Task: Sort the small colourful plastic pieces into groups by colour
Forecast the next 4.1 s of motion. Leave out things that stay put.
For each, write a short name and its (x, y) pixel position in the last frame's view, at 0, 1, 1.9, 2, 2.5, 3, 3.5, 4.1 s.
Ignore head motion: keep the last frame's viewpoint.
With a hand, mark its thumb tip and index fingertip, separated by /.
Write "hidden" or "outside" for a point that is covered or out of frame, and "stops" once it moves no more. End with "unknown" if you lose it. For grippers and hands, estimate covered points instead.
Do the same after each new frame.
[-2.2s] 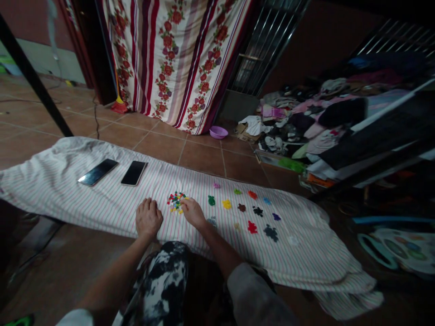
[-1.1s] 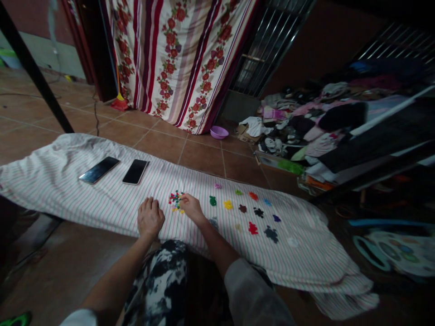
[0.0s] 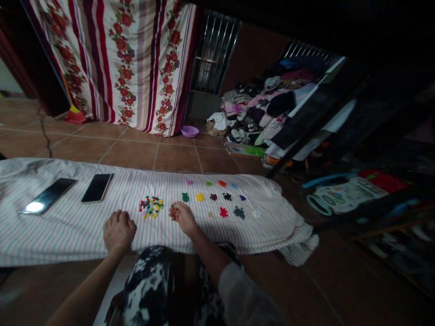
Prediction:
small green plastic piece: (171, 210) (189, 193) (182, 194) hidden hidden hidden hidden hidden
right hand: (174, 205)/(173, 206) (190, 194)/(189, 193) (185, 195)/(179, 195) (185, 196)/(179, 195) (183, 200)/(178, 195) (183, 199)/(179, 196) (191, 193)/(185, 189) (191, 196)/(186, 193)

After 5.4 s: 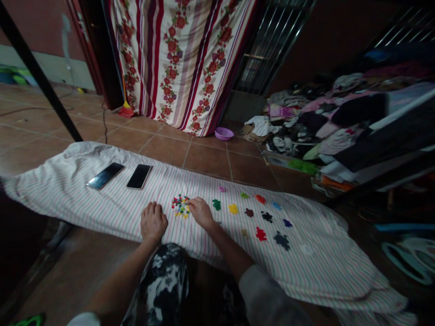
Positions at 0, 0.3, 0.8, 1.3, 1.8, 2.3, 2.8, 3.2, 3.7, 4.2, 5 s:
small yellow plastic piece: hidden hidden (181, 202) (184, 202) (193, 203) (206, 203) (220, 208) (225, 208) (232, 210) hidden hidden
right hand: (191, 205)/(186, 204) (183, 203)/(179, 203) (184, 203)/(181, 202) (189, 207)/(187, 205) (194, 206)/(192, 203) (208, 208)/(204, 205) (222, 211)/(218, 207) (227, 213)/(222, 209) (233, 214)/(229, 211) (224, 211)/(220, 207) (223, 208)/(220, 205)

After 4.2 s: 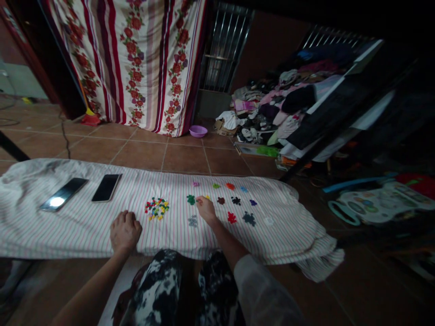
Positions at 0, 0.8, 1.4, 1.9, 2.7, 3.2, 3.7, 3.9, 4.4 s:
right hand: (198, 203)/(194, 201) (197, 201)/(195, 199) (197, 203)/(192, 198) (197, 204)/(192, 197) (185, 201)/(179, 198) (165, 200)/(164, 199) (163, 201)/(163, 200) (163, 200)/(162, 200) (168, 202)/(166, 199)

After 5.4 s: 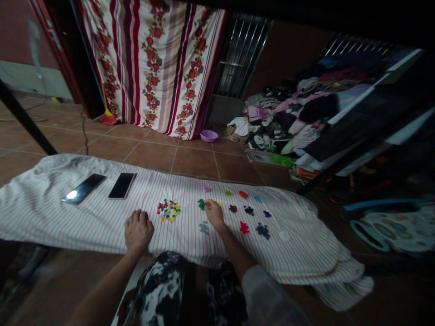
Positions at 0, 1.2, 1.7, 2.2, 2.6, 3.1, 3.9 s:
small green plastic piece: hidden hidden hidden hidden (179, 210) (181, 208) (199, 202)
right hand: (207, 207)/(203, 204) (205, 206)/(200, 203) (207, 206)/(201, 203) (187, 211)/(181, 209) (182, 212)/(178, 210) (184, 211)/(181, 209) (202, 204)/(198, 203)

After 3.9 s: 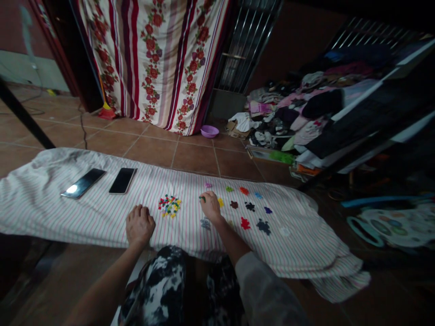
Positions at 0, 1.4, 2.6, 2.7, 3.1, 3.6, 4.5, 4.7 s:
small green plastic piece: hidden hidden (171, 196) (171, 195) (177, 196) (200, 199) stops
right hand: (203, 199)/(200, 198) (199, 201)/(195, 202) (174, 196)/(170, 197) (174, 196)/(171, 196) (180, 199)/(177, 197) (203, 200)/(199, 198) stops

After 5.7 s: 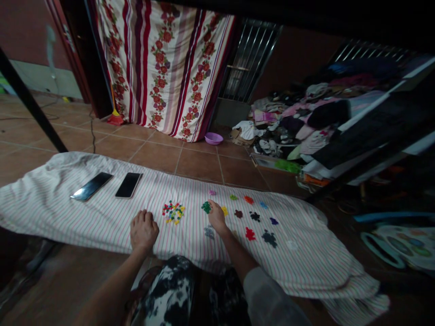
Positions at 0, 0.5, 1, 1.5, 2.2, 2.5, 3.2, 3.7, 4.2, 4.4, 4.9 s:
small yellow plastic piece: hidden hidden hidden hidden (178, 205) (177, 206) (185, 211) (203, 212) (217, 215) (215, 213) hidden
right hand: (213, 212)/(207, 201) (213, 213)/(208, 204) (195, 210)/(188, 207) (184, 206)/(180, 207) (181, 204)/(179, 205) (179, 207)/(178, 207) (188, 214)/(184, 212) (207, 219)/(201, 213) (220, 220)/(214, 216) (218, 218)/(211, 214) (213, 215)/(207, 208)

